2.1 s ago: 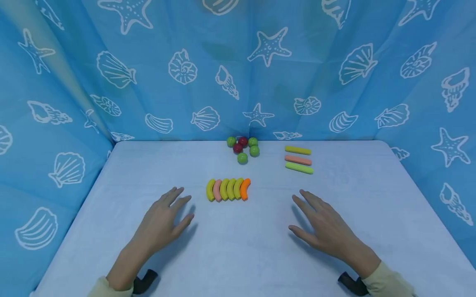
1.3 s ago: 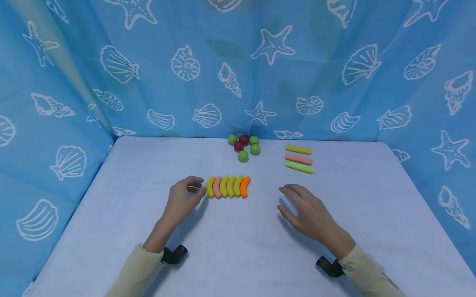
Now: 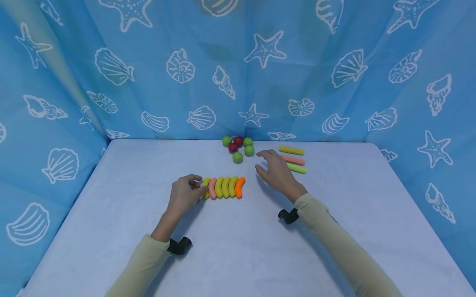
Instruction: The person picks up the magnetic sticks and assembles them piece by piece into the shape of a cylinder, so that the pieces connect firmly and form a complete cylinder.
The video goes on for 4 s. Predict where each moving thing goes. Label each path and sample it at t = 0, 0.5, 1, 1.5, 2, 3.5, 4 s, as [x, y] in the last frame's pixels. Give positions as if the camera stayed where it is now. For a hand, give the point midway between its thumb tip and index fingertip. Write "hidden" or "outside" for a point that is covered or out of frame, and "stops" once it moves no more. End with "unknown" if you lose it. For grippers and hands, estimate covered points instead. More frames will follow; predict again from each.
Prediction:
yellow curved magnetic stick: [205, 187] [206, 187] [205, 188] [205, 187] [201, 188] [195, 197] [201, 207]
green magnetic ball: [249, 150] [249, 150] [249, 151] [249, 151] [253, 151] [272, 178] [271, 190]
left hand: [210, 182] [211, 183] [211, 184] [210, 182] [209, 182] [204, 193] [209, 202]
right hand: [259, 161] [255, 153] [250, 152] [249, 152] [252, 152] [271, 179] [270, 190]

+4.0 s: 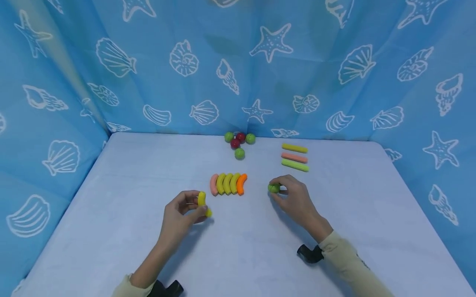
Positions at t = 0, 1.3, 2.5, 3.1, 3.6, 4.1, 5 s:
yellow curved magnetic stick: [202, 204] [222, 218] [226, 220] [224, 225] [219, 226] [212, 230] [207, 232]
green magnetic ball: [274, 188] [260, 219] [245, 228] [244, 229] [240, 231] [233, 230] [227, 231]
left hand: [210, 199] [228, 212] [232, 215] [245, 225] [244, 225] [238, 226] [232, 227]
right hand: [273, 188] [261, 219] [246, 227] [243, 228] [240, 230] [253, 206] [241, 184]

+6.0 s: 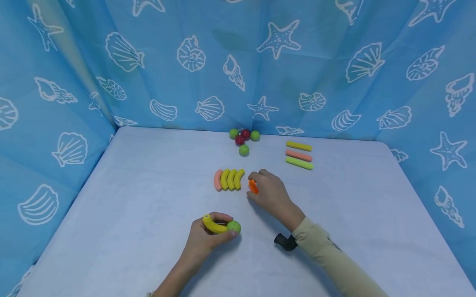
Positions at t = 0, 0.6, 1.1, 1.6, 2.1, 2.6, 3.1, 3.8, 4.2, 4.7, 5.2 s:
yellow curved magnetic stick: [213, 227] [211, 227] [212, 228] [212, 227] [216, 224] [221, 222] [224, 222] [225, 222] [225, 218] [224, 213] [225, 206]
orange curved magnetic stick: [253, 186] [249, 185] [256, 181] [264, 176] [269, 186] [271, 195] [265, 206] [260, 212] [260, 214] [260, 217] [258, 222]
green magnetic ball: [234, 227] [232, 228] [233, 228] [232, 227] [235, 225] [241, 224] [245, 226] [245, 225] [242, 225] [240, 223] [237, 221]
left hand: [238, 223] [237, 224] [237, 224] [237, 223] [241, 222] [245, 220] [249, 221] [250, 221] [247, 220] [244, 219] [242, 215]
right hand: [252, 186] [255, 182] [255, 179] [263, 174] [269, 180] [271, 189] [266, 199] [261, 205] [263, 208] [263, 211] [263, 216]

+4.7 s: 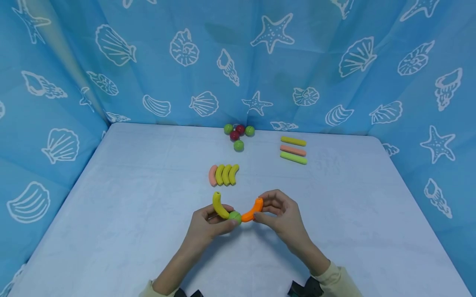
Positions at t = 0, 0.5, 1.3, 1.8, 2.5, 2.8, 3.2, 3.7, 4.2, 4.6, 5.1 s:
yellow curved magnetic stick: [219, 208] [220, 201] [223, 196] [224, 197] [233, 197] [234, 197] [237, 198] stops
orange curved magnetic stick: [254, 211] [253, 216] [251, 220] [250, 223] [246, 231] [244, 232] stops
left hand: [239, 213] [237, 209] [235, 205] [235, 207] [236, 207] [236, 208] [237, 207] stops
right hand: [258, 205] [257, 211] [255, 216] [254, 220] [249, 230] [247, 231] [245, 231] [245, 231] [257, 220] [271, 182] [255, 147]

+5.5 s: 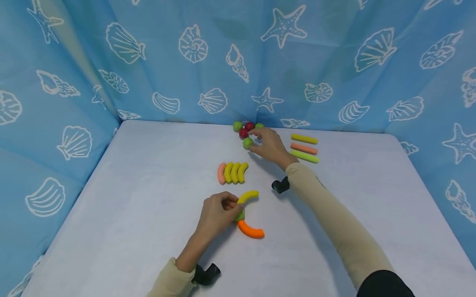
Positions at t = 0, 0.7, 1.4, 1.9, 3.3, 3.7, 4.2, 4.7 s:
green magnetic ball: [248, 144] [251, 144] [268, 153] [269, 171] [264, 195] stops
left hand: [244, 202] [245, 202] [245, 203] [245, 202] [245, 202] [245, 201] [245, 209] [246, 213]
right hand: [251, 141] [251, 144] [267, 153] [270, 170] [264, 194] [265, 193] unknown

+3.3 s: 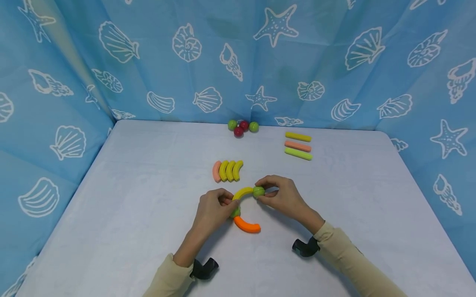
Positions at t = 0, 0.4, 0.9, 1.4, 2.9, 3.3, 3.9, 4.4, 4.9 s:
green magnetic ball: [254, 127] [254, 127] [254, 127] [254, 127] [253, 126] [253, 126] [256, 130] [265, 132] [277, 138]
left hand: [240, 199] [240, 198] [240, 206] [242, 210] stops

